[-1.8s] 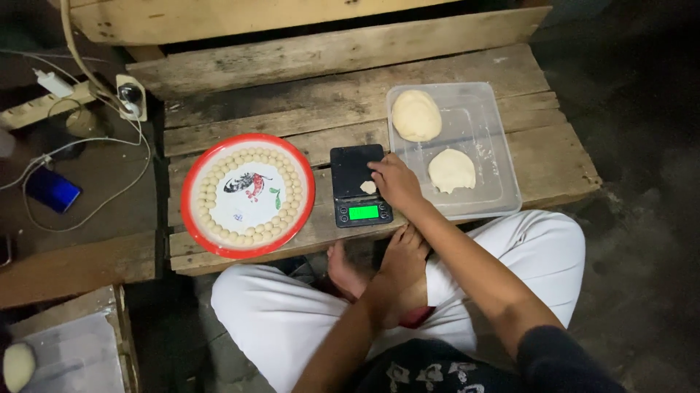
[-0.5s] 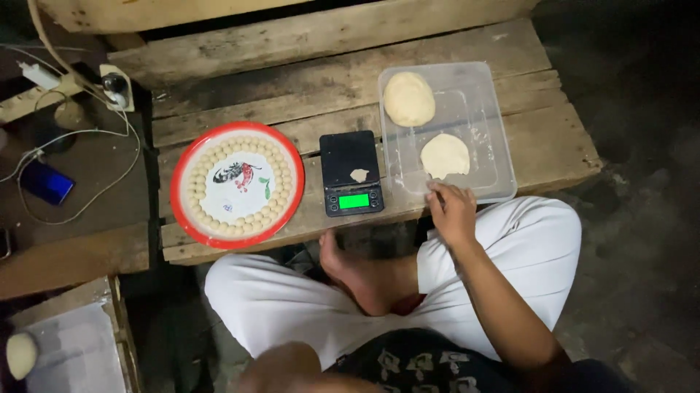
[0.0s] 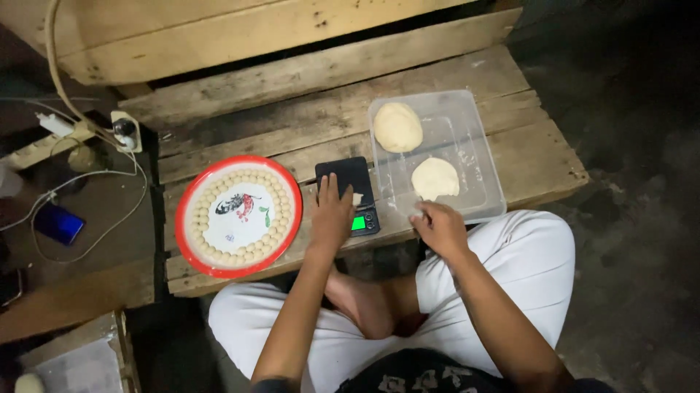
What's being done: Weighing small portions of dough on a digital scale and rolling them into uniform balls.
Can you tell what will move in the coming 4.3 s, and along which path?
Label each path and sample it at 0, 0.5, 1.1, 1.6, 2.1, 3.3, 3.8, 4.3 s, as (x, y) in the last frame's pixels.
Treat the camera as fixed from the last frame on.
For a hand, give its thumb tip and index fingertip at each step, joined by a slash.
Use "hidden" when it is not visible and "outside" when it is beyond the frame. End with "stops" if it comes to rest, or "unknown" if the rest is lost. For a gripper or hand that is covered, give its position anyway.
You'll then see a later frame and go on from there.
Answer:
small dough piece: (357, 199) hidden hidden hidden hidden hidden hidden (327, 272)
left hand: (351, 205)/(348, 186) (391, 232)/(391, 233) (406, 266)/(347, 244) (371, 271)/(341, 256) (403, 269)/(333, 252) (396, 291)/(404, 262) (379, 258)/(356, 274) (318, 262)/(323, 257)
right hand: (414, 216)/(416, 206) (406, 225)/(411, 204) (426, 301)/(430, 238) (380, 379)/(386, 305) (414, 322)/(426, 248) (397, 308)/(399, 261) (375, 336)/(371, 267) (389, 260)/(368, 248)

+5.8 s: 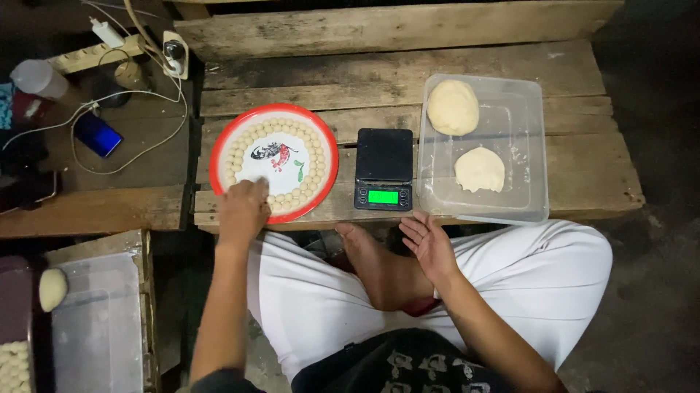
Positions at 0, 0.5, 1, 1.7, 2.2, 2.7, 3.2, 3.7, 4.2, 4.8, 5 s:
red-rimmed plate of dough balls: (273, 164) (275, 166) (281, 167) (287, 169) (279, 168) stops
left hand: (260, 207)/(260, 191) (242, 211)/(222, 194) (245, 208)/(225, 190) (247, 206)/(232, 190) (237, 205)/(218, 196) (375, 226)/(358, 188) (373, 209)/(363, 162) (426, 252)/(434, 235) (451, 242)/(462, 217) stops
right hand: (432, 215)/(415, 212) (464, 206)/(473, 218) (493, 204)/(496, 214) (487, 207)/(488, 212) (476, 220)/(481, 219) (484, 221)/(493, 221) (486, 212)/(500, 220) (472, 212)/(472, 204) (474, 208)/(471, 187) (475, 193)/(474, 192) (473, 190)/(473, 178)

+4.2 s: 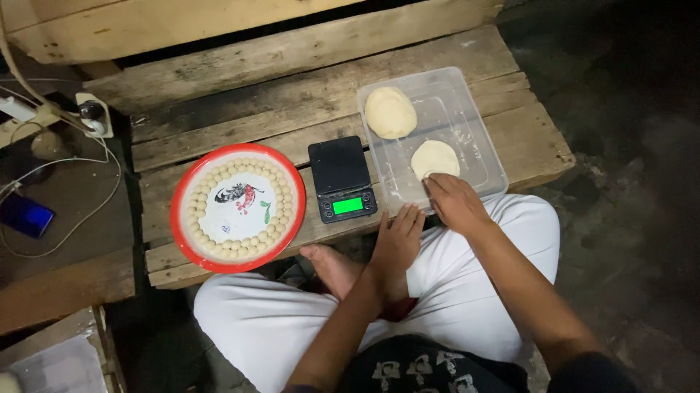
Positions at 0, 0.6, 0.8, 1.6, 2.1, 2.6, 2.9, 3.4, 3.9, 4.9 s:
small dough piece: hidden hidden hidden (397, 177) (344, 174) (339, 172) stops
left hand: (420, 234)/(424, 209) (418, 236)/(423, 208) (418, 237)/(423, 209) (416, 230)/(421, 207) (417, 235)/(421, 216) (415, 233)/(419, 221) (418, 236)/(421, 212) (416, 241)/(420, 211) (415, 236)/(421, 211) (401, 233)/(396, 227)
right hand: (432, 198)/(425, 179) (430, 184)/(429, 183) (427, 181)/(425, 171) (400, 178)/(404, 161) (348, 176)/(349, 165) (365, 160)/(362, 154) (439, 179)/(439, 170) (432, 175)/(436, 173) (438, 176)/(438, 177) (407, 217)/(392, 225)

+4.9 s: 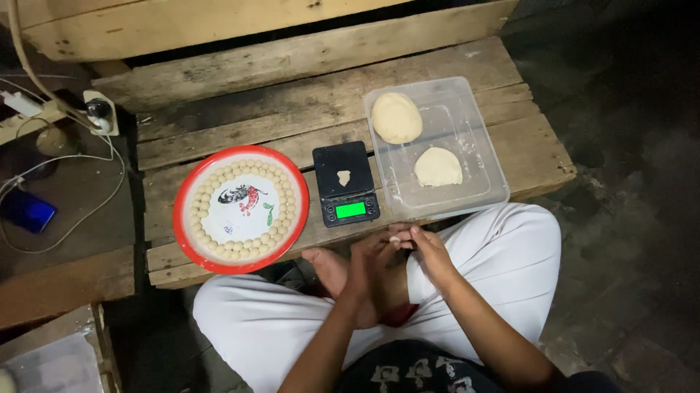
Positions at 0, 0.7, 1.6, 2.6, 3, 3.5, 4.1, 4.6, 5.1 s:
small dough piece: (343, 177) (350, 176) (351, 175) (351, 175) (352, 176) (352, 177) (355, 170) (391, 214) (388, 221)
left hand: (405, 242)/(400, 235) (351, 183)/(347, 175) (353, 226)/(357, 212) (345, 173)/(350, 168) (348, 180)/(347, 177) (347, 178)/(348, 176) (351, 171)/(350, 171) (382, 213)/(383, 210) (387, 224)/(385, 219)
right hand: (411, 225)/(396, 233) (425, 215)/(419, 202) (419, 216)/(415, 206) (417, 217)/(413, 209) (416, 217)/(412, 209) (416, 217)/(412, 209) (414, 218)/(411, 211) (391, 220)/(396, 205) (391, 226)/(391, 223)

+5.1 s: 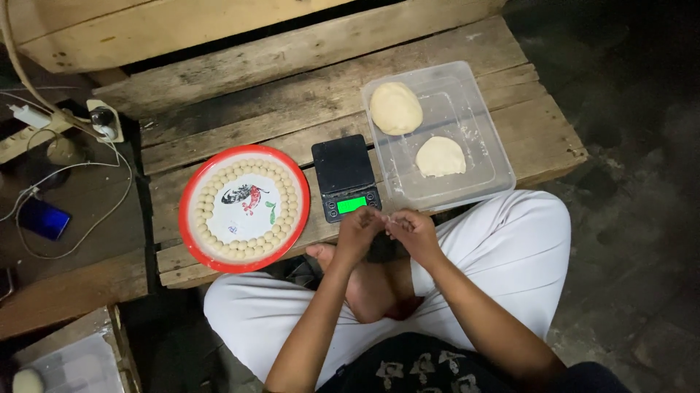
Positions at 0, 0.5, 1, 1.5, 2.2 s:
small dough piece: (385, 218) (369, 195) (342, 170) (349, 174) (349, 174)
left hand: (384, 221)/(383, 217) (336, 221)/(336, 220) (348, 237)/(351, 235) (350, 237)/(352, 235) (367, 248)/(378, 241)
right hand: (389, 224)/(388, 220) (368, 200)/(373, 191) (343, 170)/(346, 173) (354, 169)/(350, 161) (404, 206)/(407, 209)

